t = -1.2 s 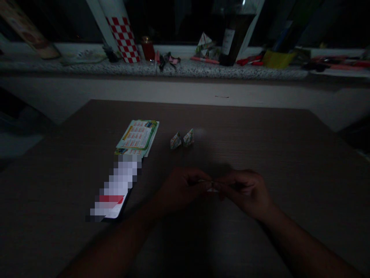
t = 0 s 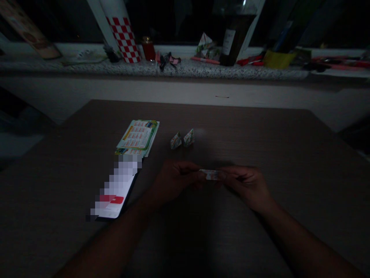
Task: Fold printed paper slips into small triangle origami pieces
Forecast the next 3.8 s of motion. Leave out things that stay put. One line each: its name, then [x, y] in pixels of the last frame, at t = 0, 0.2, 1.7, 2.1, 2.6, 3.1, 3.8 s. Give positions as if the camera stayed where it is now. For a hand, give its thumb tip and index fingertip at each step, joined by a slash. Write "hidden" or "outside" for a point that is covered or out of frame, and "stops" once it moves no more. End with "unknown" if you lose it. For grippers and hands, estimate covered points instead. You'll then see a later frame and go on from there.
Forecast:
small folded paper triangle: [211, 175] [212, 175] [217, 166] [212, 164] [202, 167] [202, 167] [199, 165]
left hand: [206, 176]/[207, 176] [206, 175]/[206, 177] [216, 182]/[214, 170] [212, 178]/[209, 161] [203, 173]/[204, 172] [199, 171]/[201, 177] [201, 173]/[198, 176]
right hand: [218, 177]/[214, 175] [219, 175]/[214, 175] [219, 174]/[217, 160] [215, 173]/[218, 156] [210, 174]/[208, 172] [210, 174]/[205, 174] [206, 182]/[198, 171]

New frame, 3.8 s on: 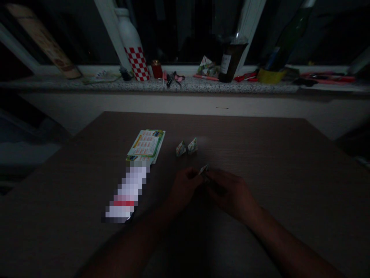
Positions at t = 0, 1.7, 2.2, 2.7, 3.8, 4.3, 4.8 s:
small folded paper triangle: [203, 171] hidden hidden [192, 144] stops
green and white printed paper slip: [145, 144] [145, 144] [145, 144] [151, 141] [182, 145] [214, 178] [215, 186]
left hand: [205, 178]/[202, 180] [174, 147]/[181, 153] [176, 147]/[182, 153] [151, 152]/[151, 144] [181, 150]/[180, 149] [209, 170]/[207, 169] [210, 175]/[209, 176]
right hand: [209, 186]/[203, 175] [180, 147]/[182, 146] [183, 147]/[183, 147] [202, 149]/[202, 154] [201, 173]/[201, 154] [219, 175]/[217, 160] [220, 177]/[216, 160]

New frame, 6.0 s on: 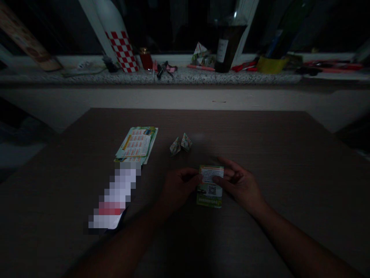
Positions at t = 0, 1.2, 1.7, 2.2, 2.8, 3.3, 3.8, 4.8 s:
green and white printed paper slip: [210, 186] [210, 186] [207, 183] [201, 182] [201, 182] [201, 182] [201, 172] [213, 187]
left hand: [203, 177]/[203, 178] [202, 174]/[203, 175] [197, 172]/[192, 172] [192, 173]/[190, 175] [192, 172]/[191, 174] [192, 173]/[191, 173] [191, 166]/[187, 167] [205, 180]/[203, 174]
right hand: [215, 178]/[215, 158] [214, 178]/[216, 158] [213, 176]/[218, 157] [212, 178]/[211, 159] [212, 190]/[209, 166] [214, 197]/[211, 166] [214, 181]/[215, 163] [217, 185]/[210, 172]

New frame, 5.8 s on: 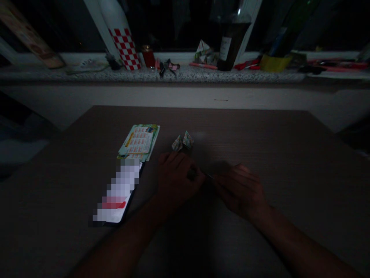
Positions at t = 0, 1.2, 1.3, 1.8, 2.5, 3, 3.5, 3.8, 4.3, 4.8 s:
green and white printed paper slip: [207, 175] [214, 174] [213, 175] [208, 170] [208, 174] [213, 179] [215, 176] [214, 176] [211, 179] [215, 177]
left hand: [197, 167]/[194, 172] [207, 182]/[207, 185] [205, 181]/[206, 184] [215, 191]/[216, 180] [204, 179]/[203, 162] [208, 182]/[205, 180] [209, 184]/[210, 186] [208, 182]/[208, 183] [206, 178]/[206, 178] [197, 173]/[197, 165]
right hand: [216, 185]/[213, 182] [231, 167]/[233, 170] [233, 166]/[234, 168] [215, 179]/[210, 177] [223, 176]/[221, 179] [221, 182]/[220, 180] [230, 171]/[232, 174] [225, 178]/[224, 169] [218, 185]/[219, 186] [228, 179]/[228, 181]

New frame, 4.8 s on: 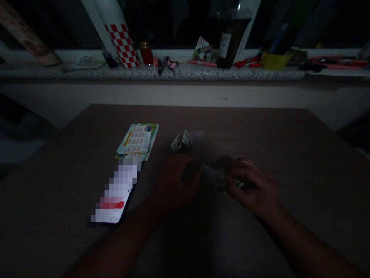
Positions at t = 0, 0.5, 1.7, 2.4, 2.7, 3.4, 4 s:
green and white printed paper slip: [214, 177] [213, 179] [213, 195] [210, 187] stops
left hand: [196, 172]/[196, 165] [200, 171]/[199, 167] [212, 190]/[213, 188] [207, 183]/[207, 182] stops
right hand: [227, 179]/[228, 180] [230, 172]/[225, 173] [217, 193]/[224, 195] [219, 185]/[217, 181] stops

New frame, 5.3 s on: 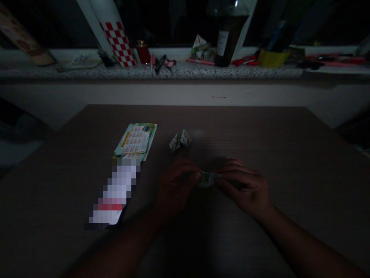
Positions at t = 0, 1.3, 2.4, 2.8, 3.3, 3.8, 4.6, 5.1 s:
green and white printed paper slip: [207, 179] [204, 174] [203, 169] [206, 169] [208, 175] [211, 180] stops
left hand: [199, 175]/[201, 175] [194, 170]/[195, 169] [190, 166]/[190, 164] [193, 171]/[192, 169] [200, 178]/[202, 176] [204, 185]/[208, 186] [208, 190]/[208, 193] [195, 180]/[196, 182]
right hand: [218, 181]/[214, 180] [215, 179]/[213, 179] [215, 177]/[214, 179] [222, 173]/[221, 174] [220, 180]/[217, 177] [220, 187]/[218, 187] [216, 195]/[212, 197] [225, 190]/[222, 191]

